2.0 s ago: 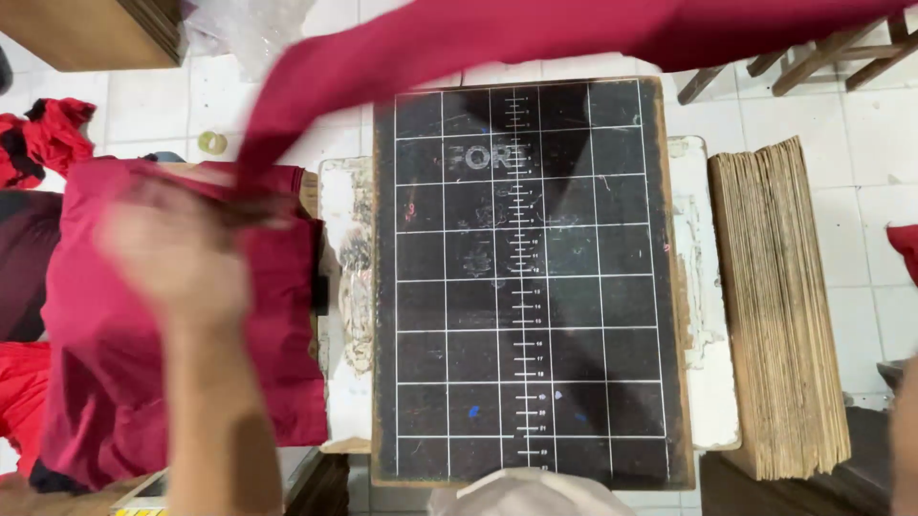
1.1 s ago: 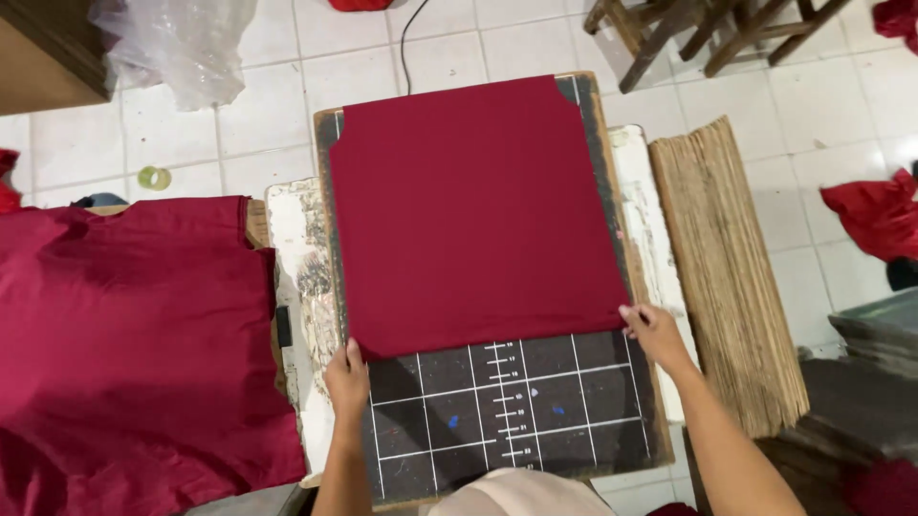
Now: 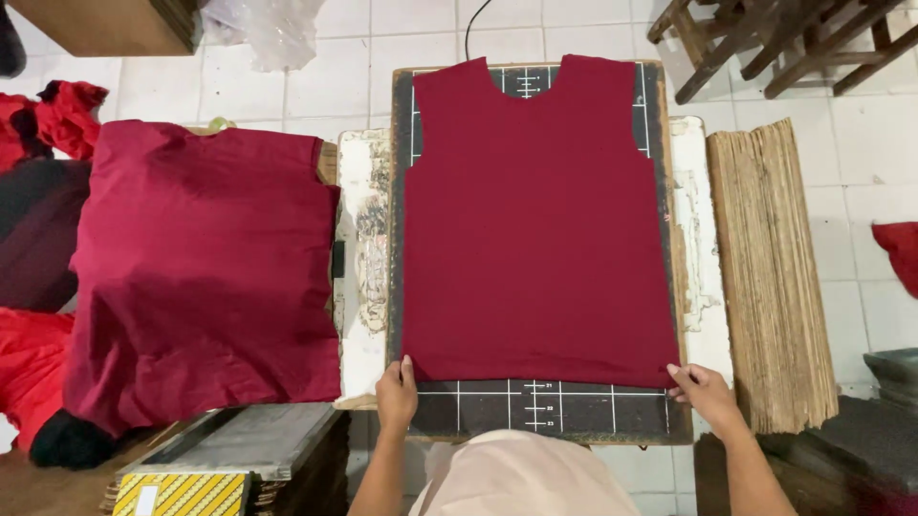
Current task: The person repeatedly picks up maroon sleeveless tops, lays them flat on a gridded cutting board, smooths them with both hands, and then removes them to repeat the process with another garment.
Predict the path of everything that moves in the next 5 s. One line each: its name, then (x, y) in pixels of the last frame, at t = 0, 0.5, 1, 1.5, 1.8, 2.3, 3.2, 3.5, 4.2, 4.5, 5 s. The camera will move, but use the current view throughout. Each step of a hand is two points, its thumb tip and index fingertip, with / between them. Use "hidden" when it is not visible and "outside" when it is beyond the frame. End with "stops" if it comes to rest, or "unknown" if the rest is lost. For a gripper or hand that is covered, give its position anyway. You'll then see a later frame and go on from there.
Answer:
maroon sleeveless top: (534, 229) (535, 242) (535, 247) (530, 249) (532, 255) (526, 264) (530, 250) (527, 254) (532, 245) (537, 240) (532, 228)
left hand: (406, 359)/(406, 381) (406, 379)/(405, 402) (407, 382)/(407, 407) (405, 396)/(397, 416) (461, 406)/(455, 400) (411, 372)/(393, 346) (411, 371)/(405, 376) (407, 372)/(402, 371) (447, 309)/(426, 283) (441, 258)/(416, 235) (417, 245)/(405, 246)
right hand: (670, 367)/(675, 387) (670, 388)/(672, 404) (668, 392)/(676, 410) (669, 426)/(673, 436) (608, 421)/(611, 400) (529, 456)/(516, 437) (504, 426)/(506, 426) (501, 429)/(500, 428) (522, 428)/(516, 421) (522, 422)/(516, 417) (460, 262)/(451, 232)

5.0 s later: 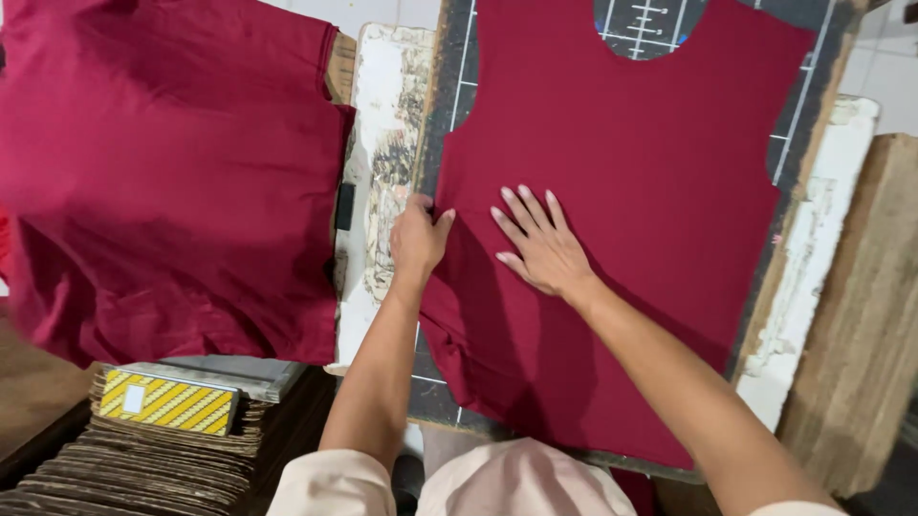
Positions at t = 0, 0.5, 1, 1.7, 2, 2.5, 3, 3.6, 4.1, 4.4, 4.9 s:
maroon sleeveless top: (602, 229) (609, 214) (598, 205) (596, 219) (592, 225) (584, 226) (585, 234) (585, 239) (584, 247) (582, 252) (581, 263)
left hand: (447, 215)/(432, 211) (436, 176)/(432, 164) (411, 311)/(408, 303) (451, 345)/(446, 346) (420, 354)/(410, 353) (416, 356)/(407, 334) (425, 360)/(414, 372) (415, 378)/(418, 379) (421, 383)/(419, 383) (416, 387)/(404, 396) (431, 392)/(423, 367)
right hand: (499, 255)/(495, 212) (446, 183)/(432, 143) (434, 312)/(409, 288) (457, 329)/(432, 297) (447, 346)/(428, 319) (428, 306)/(413, 273) (434, 338)/(407, 315) (436, 352)/(410, 330) (436, 353)/(411, 331) (429, 371)/(404, 345) (478, 394)/(476, 363)

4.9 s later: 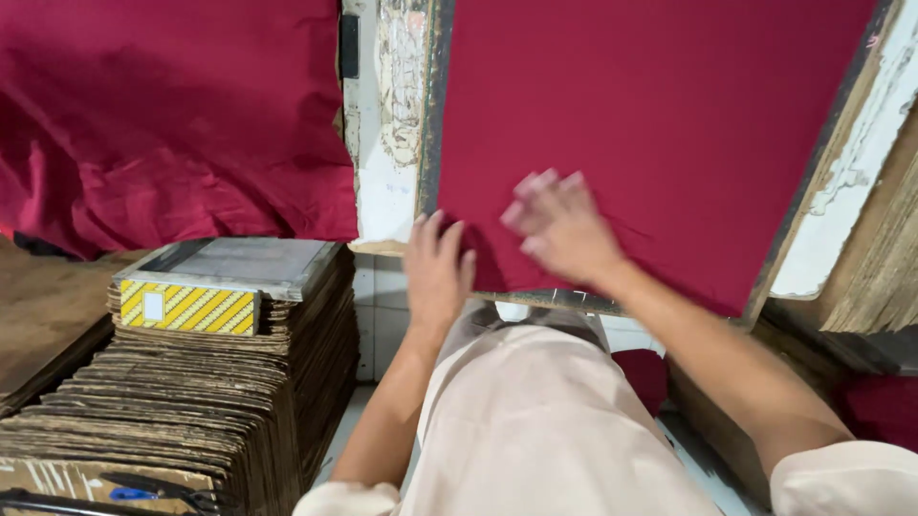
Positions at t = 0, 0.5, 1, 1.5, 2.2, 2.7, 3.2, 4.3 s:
black gridded board: hidden hidden hidden outside outside outside outside (704, 89)
left hand: (471, 253)/(462, 224) (518, 301)/(530, 260) (548, 289)/(510, 240) (572, 300)/(505, 285) (524, 293)/(473, 265) (527, 287)/(483, 234) (691, 184)/(689, 168) (447, 291)/(437, 263)
right hand: (521, 253)/(516, 221) (592, 358)/(578, 325) outside outside outside outside (751, 467)/(764, 462) (871, 292)/(858, 320)

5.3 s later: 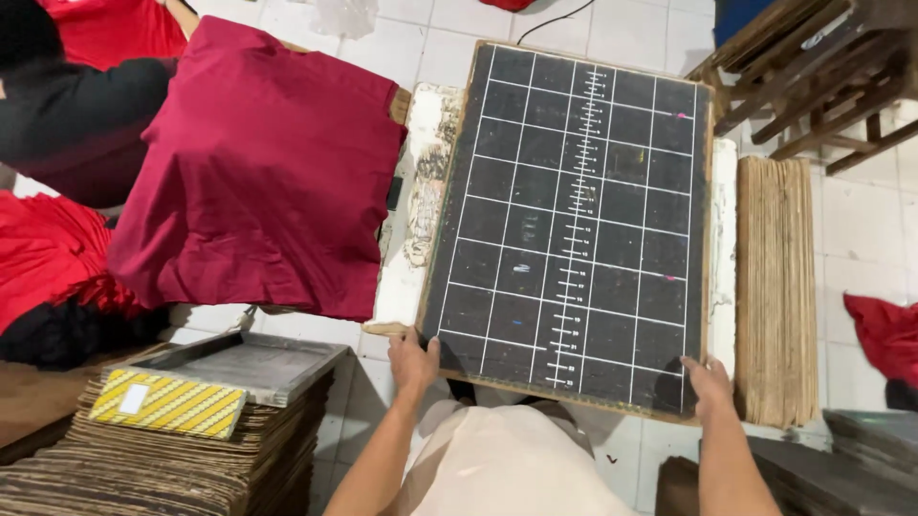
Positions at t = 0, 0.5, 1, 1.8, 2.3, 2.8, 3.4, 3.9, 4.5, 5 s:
yellow striped notebook: (168, 403) (168, 403) (168, 403) (168, 403) (168, 403) (168, 403) (168, 403) (168, 403) (164, 393) (184, 388)
left hand: (434, 338)/(413, 328) (455, 383)/(416, 340) (435, 373)/(411, 346) (362, 307)/(360, 305) (361, 300)/(361, 300) (358, 300)/(359, 298) (360, 301)/(357, 299) (333, 357)/(324, 341) (221, 410)/(201, 435) (228, 396)/(217, 417)
right hand: (679, 355)/(703, 357) (659, 425)/(695, 403) (655, 418)/(696, 405) (616, 408)/(643, 398) (545, 244)/(610, 242) (576, 264)/(590, 250) (604, 288)/(605, 289) (581, 270)/(582, 268) (486, 334)/(486, 321) (277, 353)/(283, 345)

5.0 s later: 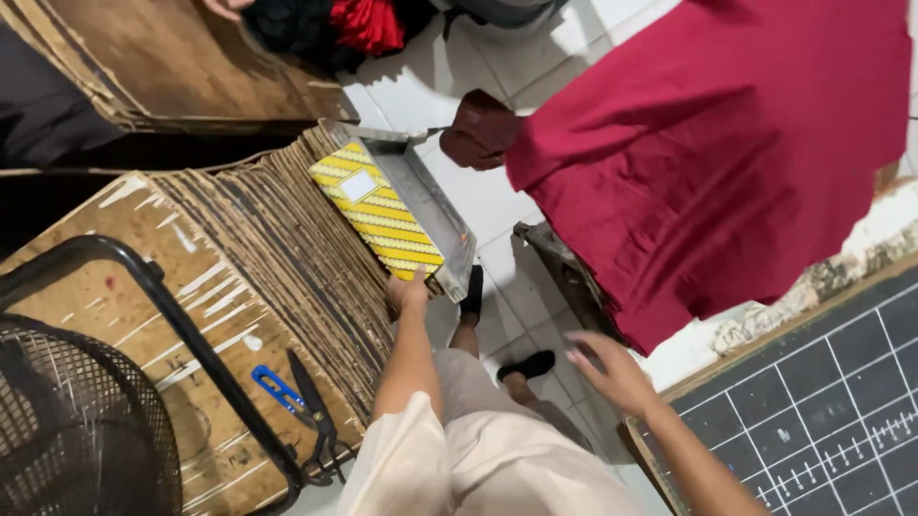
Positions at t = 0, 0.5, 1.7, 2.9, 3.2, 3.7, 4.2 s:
yellow striped notebook: (376, 211) (374, 146) hidden hidden hidden hidden hidden
left hand: (422, 270)/(395, 274) (404, 240)/(401, 236) (535, 407)/(524, 376) (626, 447)/(620, 421) (624, 401)/(615, 399) (633, 353)/(626, 351) (641, 347)/(632, 343)
right hand: (568, 356)/(564, 338) (393, 193)/(402, 191) (574, 391)/(559, 366) outside outside outside outside

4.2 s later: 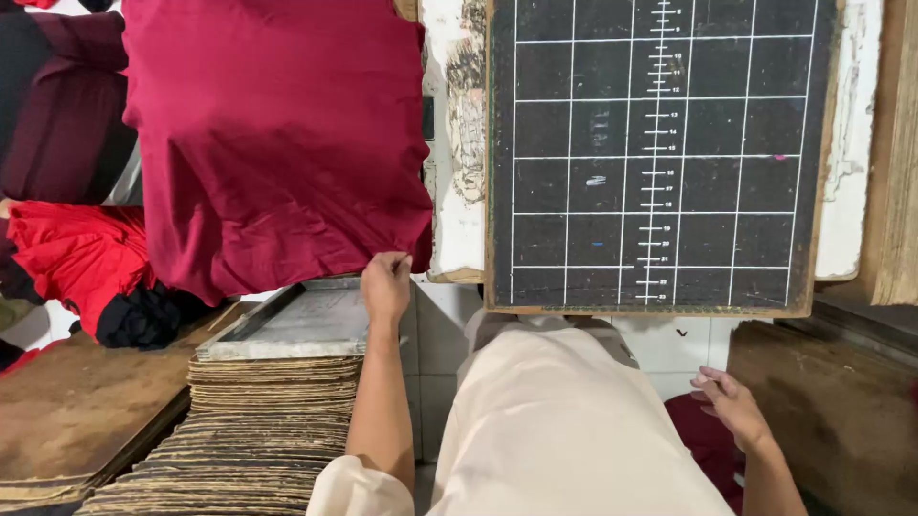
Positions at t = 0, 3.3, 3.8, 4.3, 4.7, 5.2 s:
maroon sleeveless top: (280, 136) outside outside outside outside outside
left hand: (411, 260)/(407, 263) (555, 55)/(611, 1) outside outside (505, 9)/(500, 42) (504, 162)/(499, 192)

